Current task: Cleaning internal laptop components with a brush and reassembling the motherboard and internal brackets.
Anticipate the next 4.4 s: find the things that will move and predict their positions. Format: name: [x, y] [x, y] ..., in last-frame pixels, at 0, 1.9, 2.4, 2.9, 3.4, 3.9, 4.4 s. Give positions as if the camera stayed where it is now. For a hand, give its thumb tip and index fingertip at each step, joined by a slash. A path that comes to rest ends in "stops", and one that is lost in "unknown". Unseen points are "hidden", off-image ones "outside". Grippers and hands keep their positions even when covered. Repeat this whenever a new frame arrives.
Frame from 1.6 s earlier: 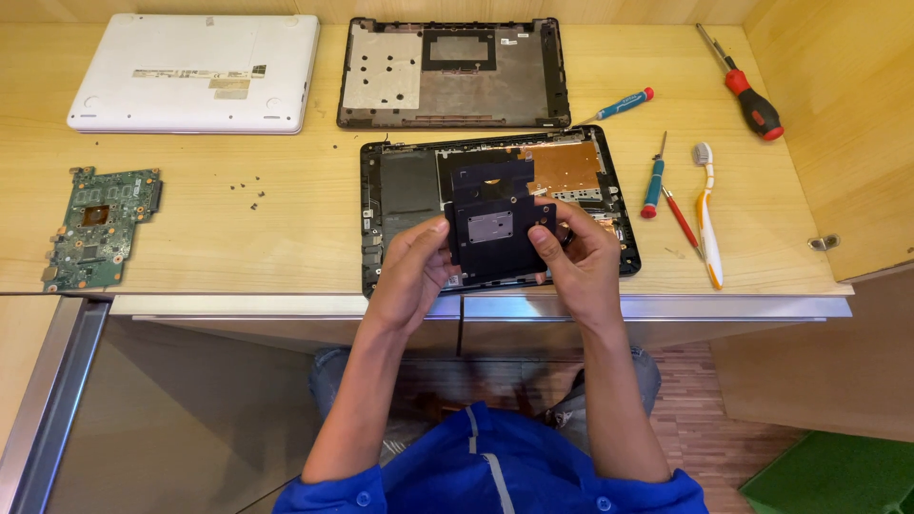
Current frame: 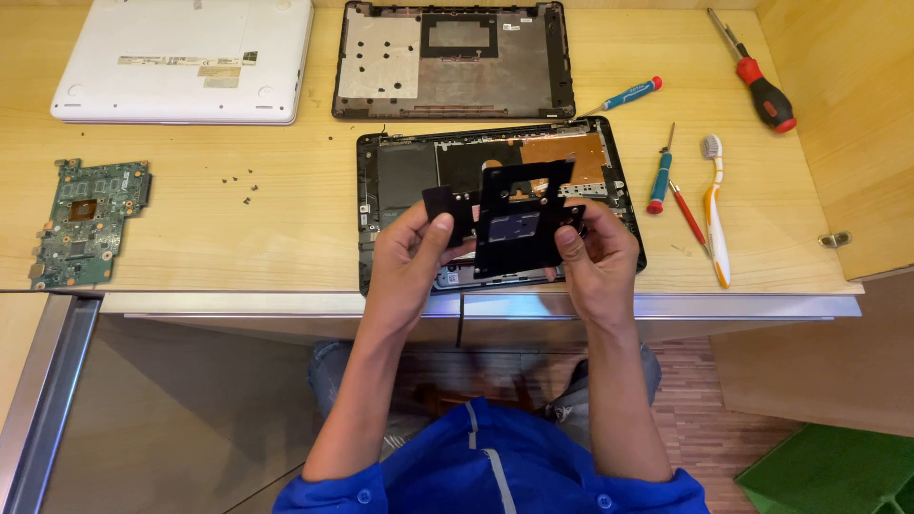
green laptop motherboard: [89, 221] [89, 221] [89, 221] [89, 221] [89, 221] [107, 189] [87, 181]
large black bracket plate: [523, 218] hidden hidden [677, 284] [525, 196] [514, 199] [514, 199]
small silver and black heatsink plate: [448, 211] [316, 235] [319, 236] [145, 246] [71, 193] [99, 171] [44, 168]
left hand: [448, 216]/[466, 208] [314, 235]/[290, 220] [342, 251]/[289, 219] [164, 234]/[172, 235] [98, 193]/[54, 227] [125, 182]/[82, 197] [79, 168]/[68, 173]

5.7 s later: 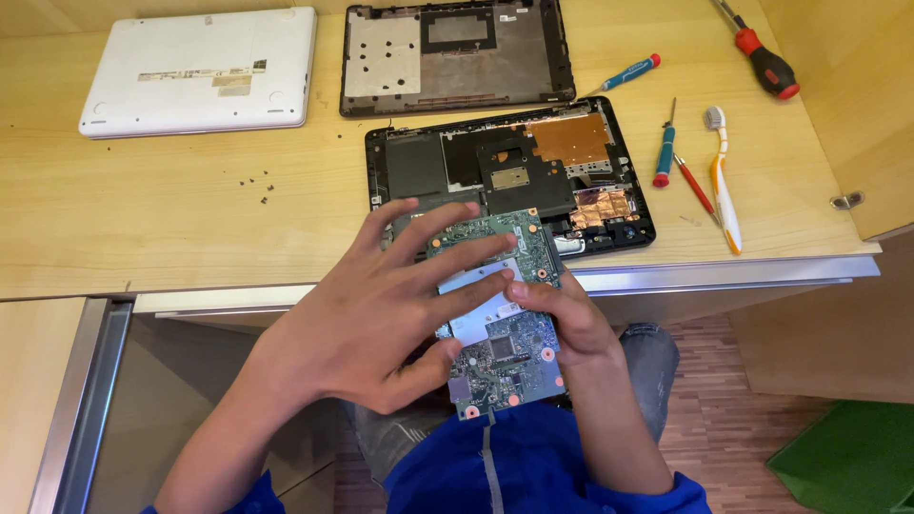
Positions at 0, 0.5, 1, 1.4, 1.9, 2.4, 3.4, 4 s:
green laptop motherboard: [500, 314] [491, 294] [495, 295] [516, 304] [519, 358] [542, 341] [529, 322] [518, 327]
small silver and black heatsink plate: [478, 297] [471, 282] [450, 274] [415, 266] [491, 353] [510, 355] [496, 339] [495, 338]
left hand: [464, 342]/[510, 282] [461, 313]/[452, 247] [441, 314]/[429, 243] [356, 289]/[430, 259] [456, 410]/[472, 313] [468, 377]/[488, 314] [494, 346]/[503, 306] [475, 333]/[509, 321]
right hand: [517, 284]/[497, 254] [502, 293]/[494, 250] [519, 281]/[519, 244] [512, 321]/[510, 303] [538, 353]/[532, 375] [594, 340]/[604, 338] [567, 326]/[571, 328] [554, 335]/[553, 331]

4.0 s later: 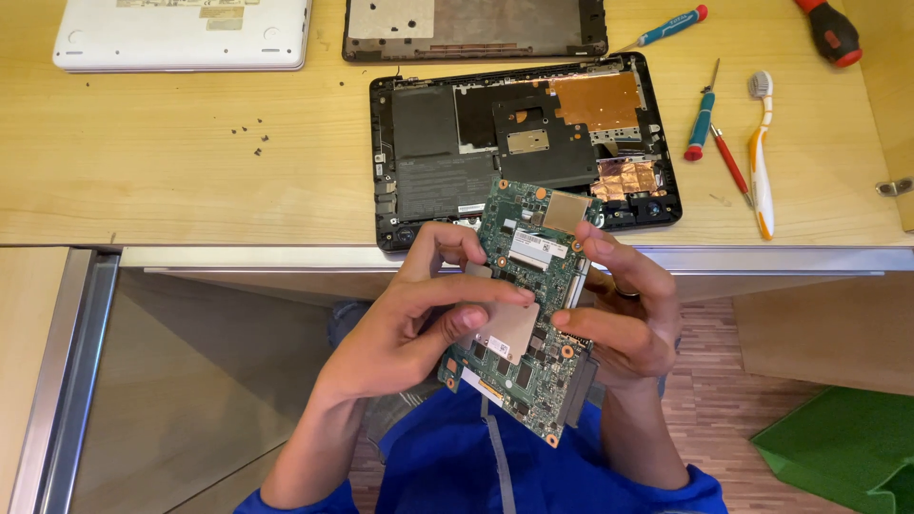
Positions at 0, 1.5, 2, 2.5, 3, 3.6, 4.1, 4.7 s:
green laptop motherboard: [528, 307] [526, 294] [524, 319] [520, 321] [527, 326] [531, 328] [588, 316] [576, 294]
small silver and black heatsink plate: [503, 317] [488, 302] [483, 326] [484, 330] [443, 329] [404, 291] [439, 293] [483, 309]
left hand: [482, 311]/[519, 300] [487, 344]/[496, 270] [487, 358]/[487, 291] [490, 365]/[488, 295] [426, 364]/[455, 295] [364, 297]/[431, 269] [469, 319]/[430, 254] [509, 331]/[491, 270]
right hand: [566, 317]/[565, 312] [549, 306]/[550, 298] [561, 323]/[554, 305] [570, 323]/[553, 309] [576, 323]/[567, 309] [580, 314]/[570, 302] [593, 285]/[580, 259] [605, 298]/[564, 254]

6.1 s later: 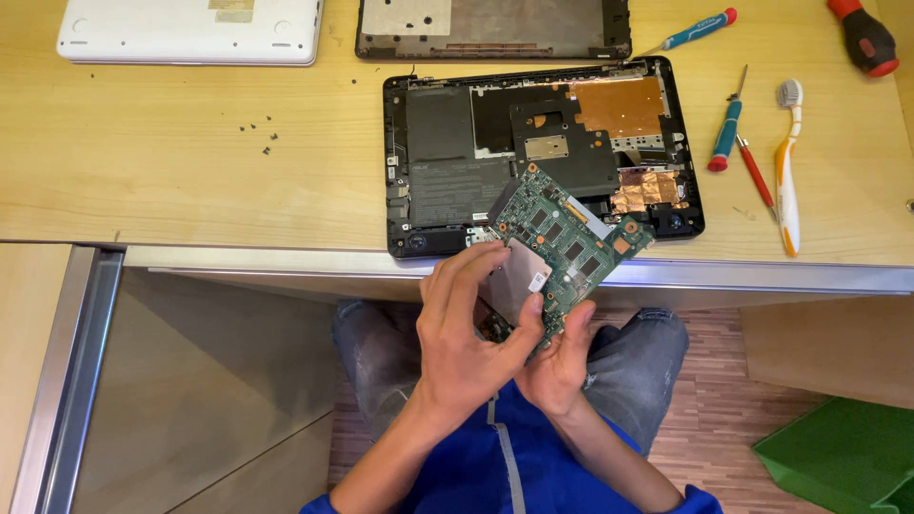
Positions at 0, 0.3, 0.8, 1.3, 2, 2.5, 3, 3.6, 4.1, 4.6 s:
green laptop motherboard: [560, 254] [544, 260] [508, 299] [512, 307] [507, 325] [515, 321] [507, 298] [530, 308] [524, 315] [521, 315]
small silver and black heatsink plate: [516, 280] [496, 277] [487, 293] [499, 292] [493, 313] [498, 318] [460, 295] [461, 323] [474, 338] [488, 329]
left hand: [534, 293]/[505, 256] [516, 297]/[477, 249] [494, 320]/[494, 266] [509, 319]/[504, 269] [501, 340]/[474, 297] [511, 344]/[473, 309] [466, 331]/[432, 281] [482, 352]/[443, 301] [491, 365]/[451, 317] [500, 364]/[484, 328]
right hand: [580, 304]/[571, 252] [571, 299]/[562, 259] [576, 287]/[482, 308] [578, 318]/[545, 300] [555, 348]/[473, 308] [569, 336]/[465, 287] [512, 375]/[463, 320] [519, 401]/[502, 337] [504, 426]/[492, 425] [502, 406]/[474, 327]

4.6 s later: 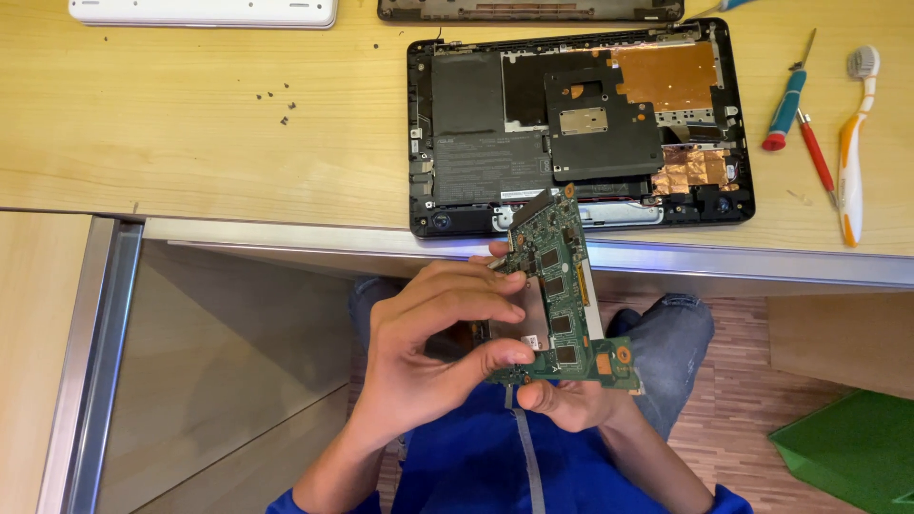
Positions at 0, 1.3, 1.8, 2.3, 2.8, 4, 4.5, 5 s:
green laptop motherboard: [550, 300] [531, 287] [540, 291] [565, 374] [577, 388] [552, 409] [569, 418] [575, 423]
small silver and black heatsink plate: [520, 317] [533, 306] [544, 312] hidden hidden hidden hidden hidden
left hand: [532, 354]/[515, 316] [525, 294]/[509, 260] [531, 302]/[517, 276] [548, 359]/[541, 351] [543, 368]/[548, 364] [517, 350]/[509, 364] [525, 357]/[514, 377] [520, 370]/[525, 371]
right hand: [527, 394]/[499, 311] [536, 332]/[528, 286] [554, 303]/[541, 295] [569, 371]/[554, 339] [593, 401]/[562, 353] [581, 393]/[593, 389] [621, 403]/[634, 391] [615, 405]/[633, 398]

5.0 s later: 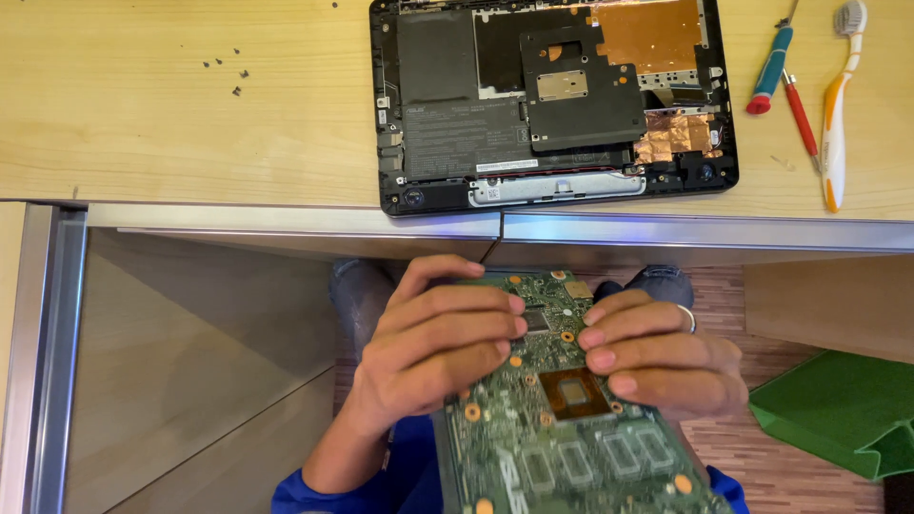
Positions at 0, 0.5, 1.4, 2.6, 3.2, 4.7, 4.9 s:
green laptop motherboard: [557, 403] [532, 255] [538, 230] [545, 326] [516, 270] outside outside
small silver and black heatsink plate: hidden [549, 281] [549, 251] hidden hidden hidden hidden
left hand: [498, 352]/[503, 351] [521, 274]/[517, 270] [543, 261]/[529, 247] [449, 246]/[493, 242] [514, 244]/[512, 268] outside outside
right hand: [598, 381]/[616, 374] [559, 273]/[574, 258] [571, 235]/[581, 230] [582, 326]/[592, 344] [550, 271]/[540, 293] [739, 110]/[733, 84] outside

